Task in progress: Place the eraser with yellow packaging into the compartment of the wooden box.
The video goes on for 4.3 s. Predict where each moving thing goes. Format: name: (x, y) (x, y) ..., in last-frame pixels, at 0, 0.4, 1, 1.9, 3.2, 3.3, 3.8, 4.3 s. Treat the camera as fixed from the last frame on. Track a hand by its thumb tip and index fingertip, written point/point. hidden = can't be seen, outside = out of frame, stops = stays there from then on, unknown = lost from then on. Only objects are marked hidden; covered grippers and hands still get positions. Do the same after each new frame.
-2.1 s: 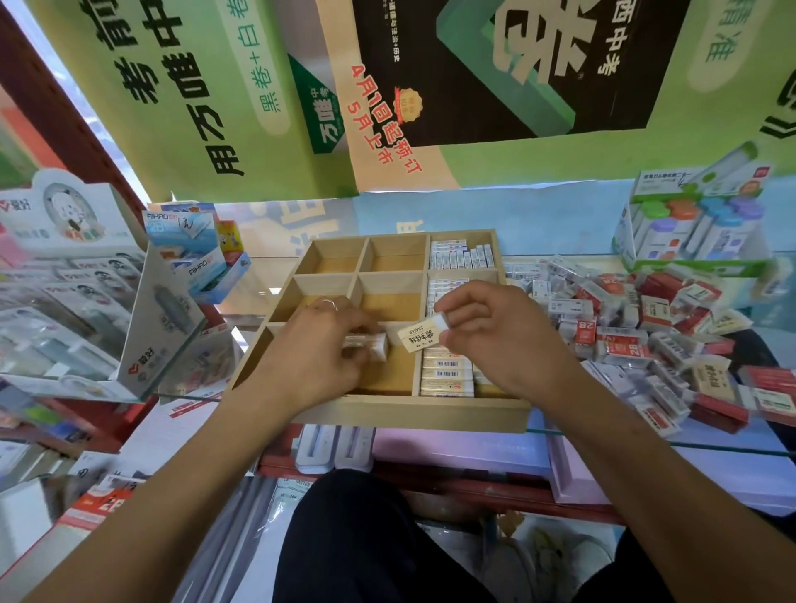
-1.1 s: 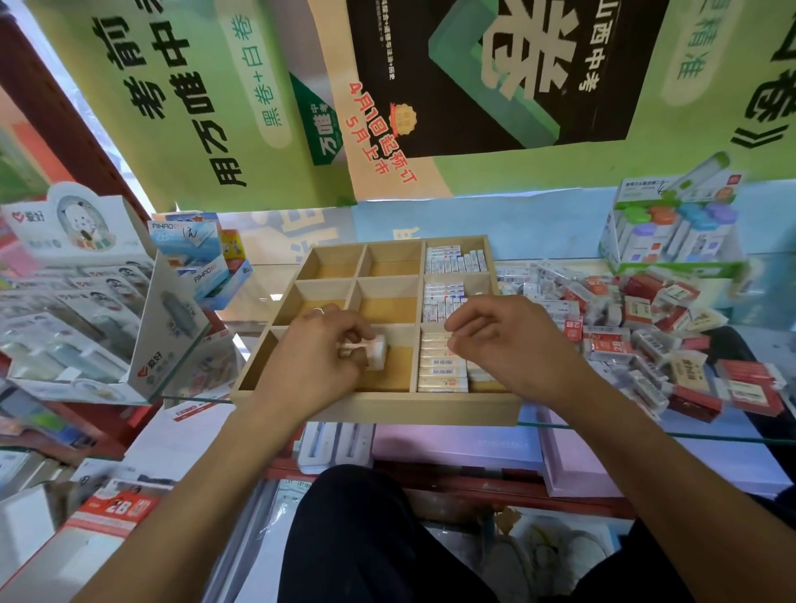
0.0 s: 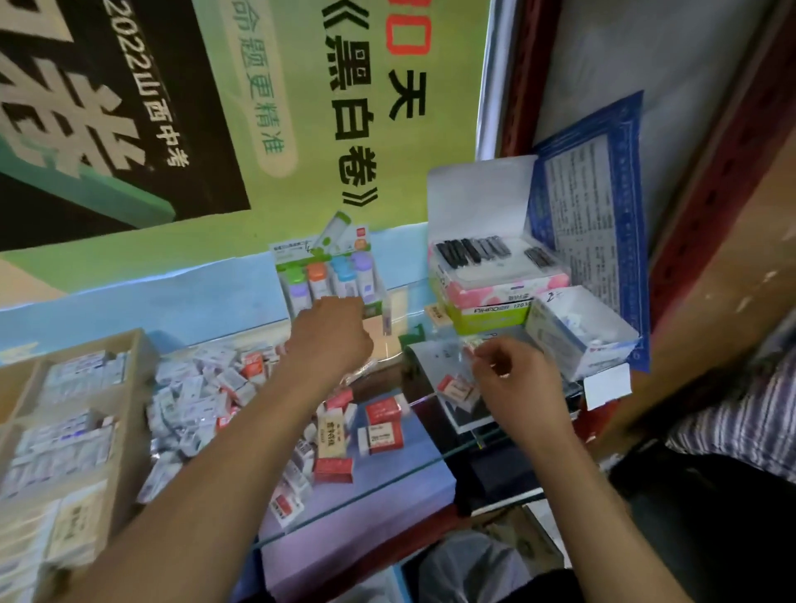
yellow-sleeved eraser: hidden hidden (346, 316) (279, 420) outside outside outside outside
yellow-sleeved eraser: (438, 316) hidden hidden hidden outside outside outside outside
left hand: (357, 331)/(359, 313) (357, 337)/(351, 326) (331, 309)/(346, 296) (271, 449)/(274, 398) outside outside outside (318, 384)/(330, 375)
right hand: (479, 359)/(472, 357) (422, 343)/(421, 334) (425, 351)/(415, 349) (295, 388)/(281, 372) outside outside (36, 550)/(22, 537) (378, 378)/(373, 373)

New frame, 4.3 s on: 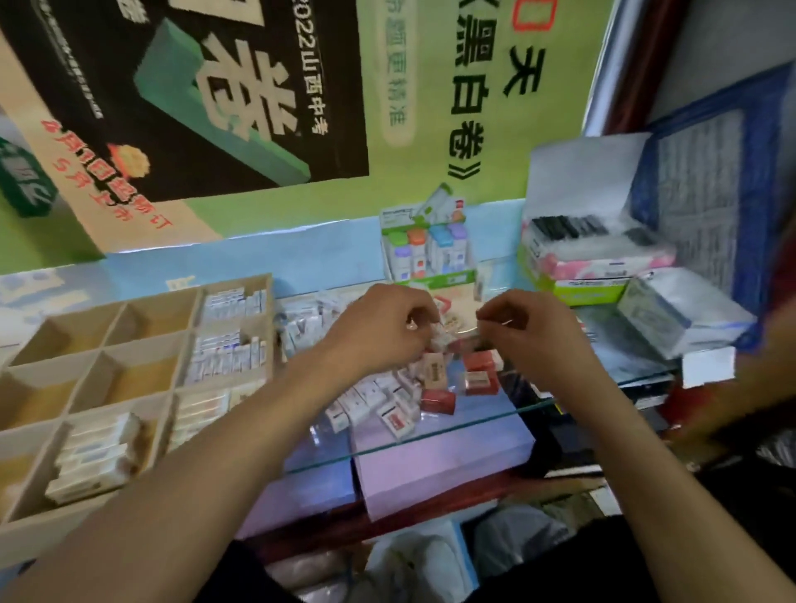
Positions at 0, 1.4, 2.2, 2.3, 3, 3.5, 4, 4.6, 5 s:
yellow-sleeved eraser: (434, 370) (434, 370) (431, 347) (440, 334) (350, 359) (183, 433) (97, 464) (61, 487) (71, 481)
yellow-sleeved eraser: hidden (396, 317) (365, 354) (362, 353) (318, 386) (158, 460) (73, 487) (50, 504) (63, 496)
left hand: (429, 326)/(439, 320) (397, 329)/(398, 298) (371, 345)/(363, 317) (368, 347)/(360, 317) (348, 387)/(333, 349) (194, 471)/(157, 445) (6, 509)/(31, 497) (1, 510)/(40, 489) outside/(41, 489)
right hand: (482, 327)/(479, 321) (424, 346)/(445, 342) (426, 343)/(442, 352) (441, 323)/(453, 337) (346, 373)/(362, 353) (191, 463)/(178, 420) (100, 474)/(99, 438) (85, 490)/(81, 458) (111, 475)/(105, 467)

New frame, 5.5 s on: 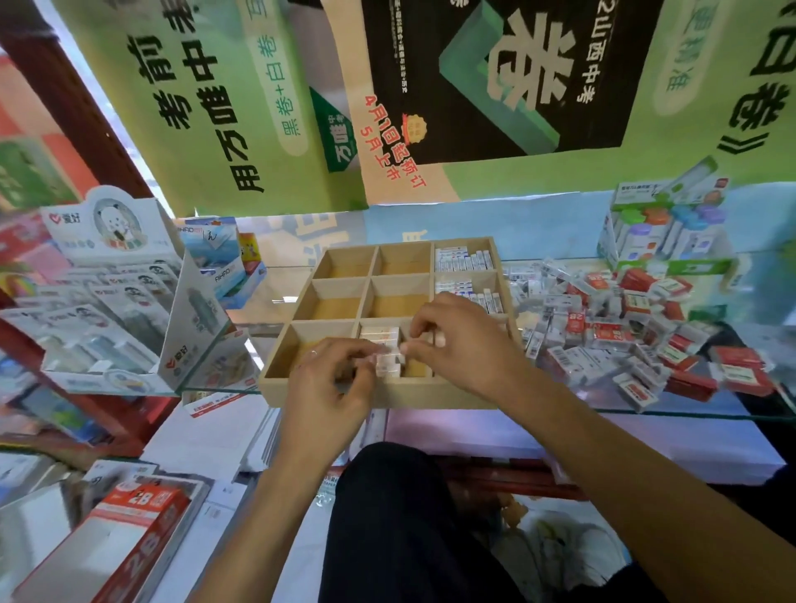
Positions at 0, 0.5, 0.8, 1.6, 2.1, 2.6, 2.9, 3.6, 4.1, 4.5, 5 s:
yellow-sleeved eraser: hidden hidden hidden hidden hidden (708, 309) (729, 308) (725, 278) (565, 288) (473, 292) (444, 299)
yellow-sleeved eraser: hidden hidden hidden hidden hidden hidden hidden (671, 271) (546, 295) (452, 301) (434, 308)
left hand: (370, 356)/(379, 350) (580, 311)/(607, 308) (667, 292)/(655, 274) (659, 299)/(657, 282) (669, 306)/(693, 289) (660, 278)/(659, 274) (661, 284)/(661, 277) (667, 247)/(662, 249) (534, 284)/(528, 281) (439, 299)/(431, 288) (403, 300)/(410, 301)
right hand: (400, 348)/(413, 343) (667, 322)/(677, 319) (764, 310)/(762, 308) (737, 315)/(731, 305) (688, 306)/(668, 281) (733, 310)/(733, 286) (760, 317)/(739, 308) (737, 296)/(748, 290) (576, 305)/(574, 282) (484, 304)/(478, 283) (447, 320)/(447, 292)

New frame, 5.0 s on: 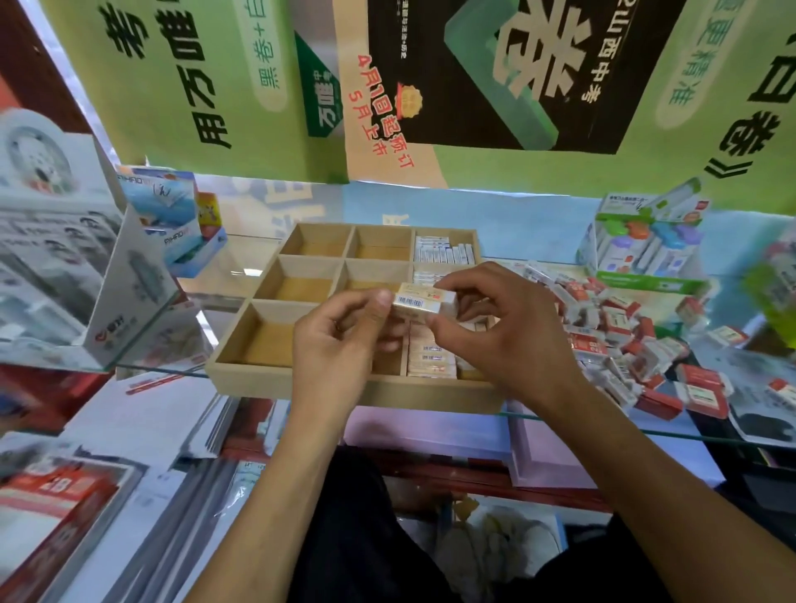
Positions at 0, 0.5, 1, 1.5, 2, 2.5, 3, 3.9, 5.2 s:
yellow-sleeved eraser: (427, 295) (402, 325) (398, 342) (402, 321) (411, 322) (418, 311) (441, 309) (402, 340) (402, 340)
yellow-sleeved eraser: (417, 303) (407, 314) (403, 329) (411, 309) (420, 311) (429, 299) (381, 315) (385, 314) (384, 339)
left hand: (384, 291)/(390, 294) (349, 353)/(359, 340) (345, 362)/(343, 341) (329, 340)/(360, 320) (359, 332)/(363, 314) (382, 313)/(383, 298) (387, 311)/(371, 312) (394, 314)/(379, 303) (390, 347)/(385, 331)
right hand: (429, 318)/(433, 288) (411, 326)/(411, 304) (407, 341)/(407, 318) (410, 319)/(412, 298) (419, 320)/(423, 305) (428, 311)/(436, 294) (449, 305)/(461, 296) (448, 305)/(450, 292) (451, 331)/(444, 323)

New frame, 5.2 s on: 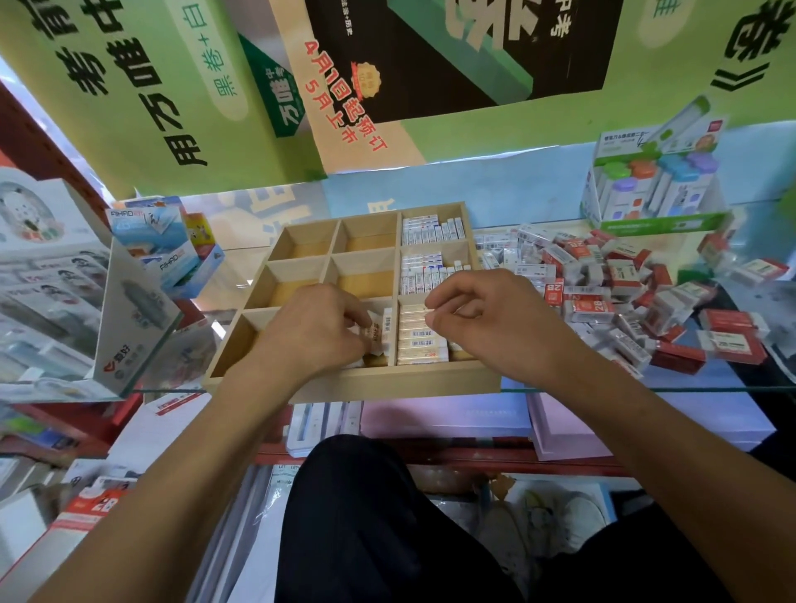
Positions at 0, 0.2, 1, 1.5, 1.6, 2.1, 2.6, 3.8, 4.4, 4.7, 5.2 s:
pile of red and white erasers: (597, 298) (597, 298) (597, 298) (599, 303) (609, 304) (614, 301) (626, 294) (626, 292) (633, 286) (632, 285) (656, 287)
left hand: (378, 338)/(373, 323) (384, 340)/(371, 318) (467, 290)/(491, 278) (632, 276)/(634, 239) (659, 274)/(654, 230) (639, 295)/(659, 282) (647, 299)/(636, 271) (599, 321)/(633, 289) (652, 296)/(630, 248) (665, 299)/(662, 270) (604, 309)/(588, 278)
right hand: (431, 314)/(424, 306) (430, 316)/(425, 309) (519, 288)/(513, 282) (653, 320)/(638, 295) (689, 305)/(674, 290) (745, 272)/(739, 262) (742, 295)/(720, 270) (713, 316)/(699, 283) (707, 286)/(694, 267) (688, 276)/(656, 248) (694, 307)/(668, 274)

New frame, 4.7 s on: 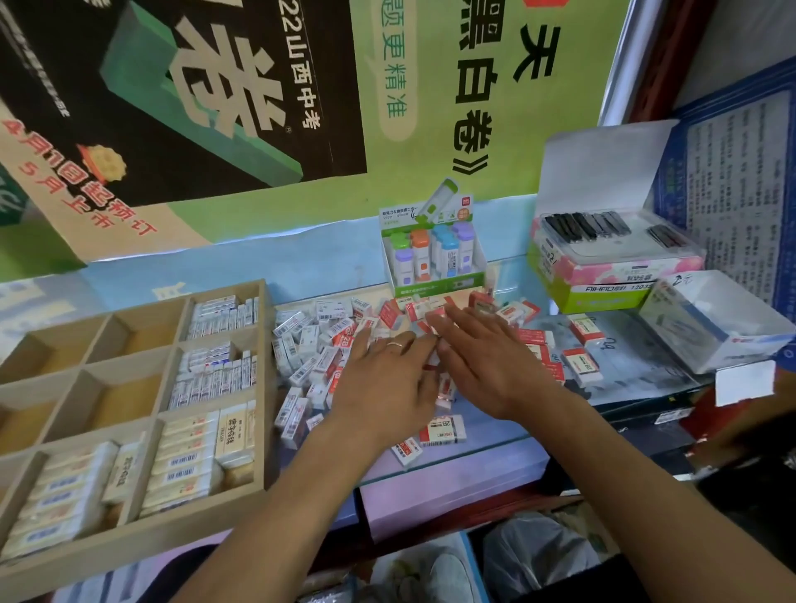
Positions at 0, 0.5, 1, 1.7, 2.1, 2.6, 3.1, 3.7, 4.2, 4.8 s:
yellow-sleeved eraser: hidden hidden hidden hidden hidden hidden hidden (228, 412) (98, 461) (110, 461)
pile of red and white erasers: (410, 354) (421, 359) (411, 355) (414, 351) (414, 351) (418, 356) (409, 353) (439, 350) stops
left hand: (433, 367)/(435, 335) (376, 391)/(369, 355) (367, 331)/(353, 298) (379, 366)/(370, 334) (357, 381)/(351, 348) (370, 416)/(373, 362) (375, 413)/(371, 362) (230, 433)/(212, 407) (105, 449)/(80, 452) (88, 442)/(90, 455)
right hand: (446, 344)/(431, 313) (443, 379)/(437, 340) (424, 380)/(422, 344) (420, 384)/(425, 353) (383, 426)/(381, 362) (459, 329)/(460, 313) (463, 292)/(470, 278) (239, 431)/(238, 392) (146, 432)/(144, 417) (156, 454)/(162, 440)

